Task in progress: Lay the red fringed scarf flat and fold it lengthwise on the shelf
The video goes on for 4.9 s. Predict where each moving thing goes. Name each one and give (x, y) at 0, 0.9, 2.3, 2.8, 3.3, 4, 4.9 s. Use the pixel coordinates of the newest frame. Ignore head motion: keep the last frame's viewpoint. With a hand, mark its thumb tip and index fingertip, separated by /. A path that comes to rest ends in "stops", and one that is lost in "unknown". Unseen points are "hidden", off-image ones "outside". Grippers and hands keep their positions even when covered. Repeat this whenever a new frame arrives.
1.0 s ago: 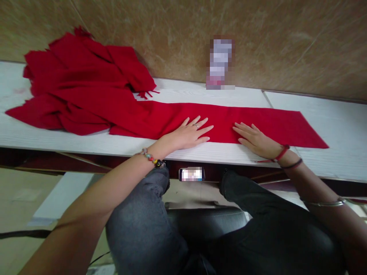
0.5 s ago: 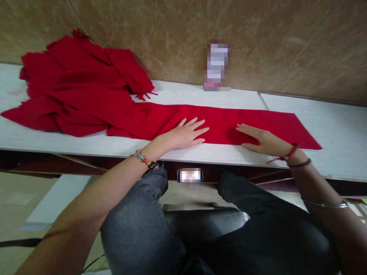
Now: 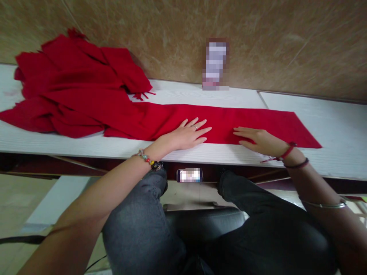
red fringed scarf: (165, 121) (165, 121) (165, 121) (166, 121) (166, 121) (162, 118) (159, 115)
left hand: (205, 139)/(210, 128) (210, 142)/(214, 131) (214, 132)/(215, 120) (215, 136)/(213, 121) (216, 140)/(208, 118) unknown
right hand: (240, 139)/(231, 134) (246, 143)/(232, 141) (239, 130)/(234, 124) (233, 132)/(229, 120) (242, 131)/(237, 120) (222, 120)/(219, 111) (211, 123)/(208, 112)

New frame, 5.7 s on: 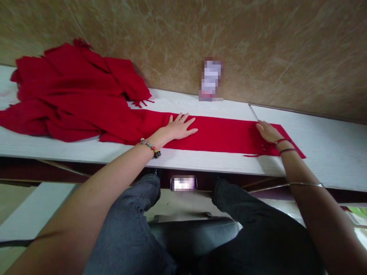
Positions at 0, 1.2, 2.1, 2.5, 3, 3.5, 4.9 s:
red fringed scarf: (156, 124) (156, 123) (164, 130) (160, 129) stops
right hand: (253, 122)/(250, 119) (204, 156)/(196, 143) (198, 137)/(195, 125) (200, 138)/(196, 128) stops

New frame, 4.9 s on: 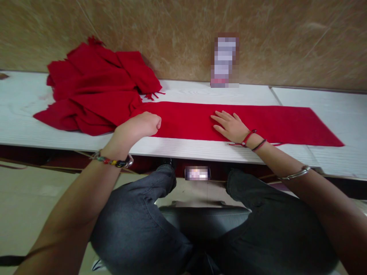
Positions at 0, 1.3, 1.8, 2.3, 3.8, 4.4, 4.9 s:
red fringed scarf: (172, 120) (171, 121) (177, 121) (176, 115) (179, 128) stops
right hand: (214, 126)/(210, 117) (214, 126)/(210, 117) (214, 126)/(210, 117) (215, 126)/(211, 117) (225, 128)/(221, 119) (203, 120)/(202, 110) (269, 113)/(269, 107)

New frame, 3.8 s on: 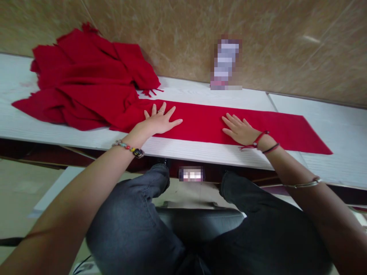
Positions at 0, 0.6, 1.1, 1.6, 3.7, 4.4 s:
left hand: (182, 120)/(174, 107) (188, 116)/(183, 106) (184, 116)/(173, 104) (196, 118)/(189, 107) (197, 117)/(188, 106) (191, 116)/(188, 105)
right hand: (223, 131)/(219, 122) (201, 122)/(201, 112) (266, 119)/(265, 113) (209, 128)/(205, 117) (282, 114)/(277, 109) (209, 144)/(202, 136)

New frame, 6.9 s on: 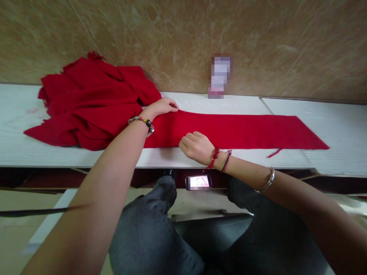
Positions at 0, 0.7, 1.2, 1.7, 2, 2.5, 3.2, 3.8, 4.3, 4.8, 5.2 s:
red fringed scarf: (174, 128) (256, 95) (274, 128) (268, 120) (232, 116) (196, 128) (181, 126) (176, 126) (179, 130) (191, 131) (169, 127)
left hand: (177, 111)/(179, 111) (269, 45)/(275, 42) (280, 105)/(284, 105) (281, 89)/(283, 89) (233, 76)/(229, 80) (166, 127)/(172, 119) (100, 126)/(114, 130) (152, 124)/(149, 112) (167, 126)/(167, 114) (183, 139)/(182, 123) (203, 137)/(199, 123)
right hand: (181, 143)/(183, 149) (335, 88)/(318, 92) (330, 131)/(320, 133) (323, 127)/(316, 122) (261, 132)/(250, 130) (263, 129)/(259, 123) (273, 129)/(268, 122) (248, 134)/(240, 126) (243, 132)/(236, 121) (229, 138)/(226, 123) (210, 141)/(207, 129)

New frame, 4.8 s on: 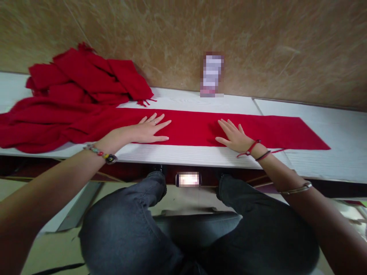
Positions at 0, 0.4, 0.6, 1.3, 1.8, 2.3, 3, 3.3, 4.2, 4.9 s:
red fringed scarf: (178, 128) (156, 124) (153, 123) (183, 129) (188, 123) (242, 102) (266, 133) (260, 139) (254, 140) (240, 148)
left hand: (169, 136)/(171, 120) (190, 135)/(188, 121) (190, 137)/(187, 121) (197, 116)/(195, 116) (199, 104)/(201, 104) (273, 61)/(280, 59) (301, 104)/(311, 104) (285, 114)/(294, 112) (284, 111)/(286, 111) (277, 142)/(280, 125)
right hand: (214, 138)/(214, 122) (196, 139)/(195, 128) (215, 138)/(213, 127) (205, 144)/(202, 147) (213, 131)/(212, 136) (327, 96)/(315, 95) (345, 132)/(333, 130) (326, 142)/(314, 140) (326, 136)/(324, 136) (319, 129)/(317, 122)

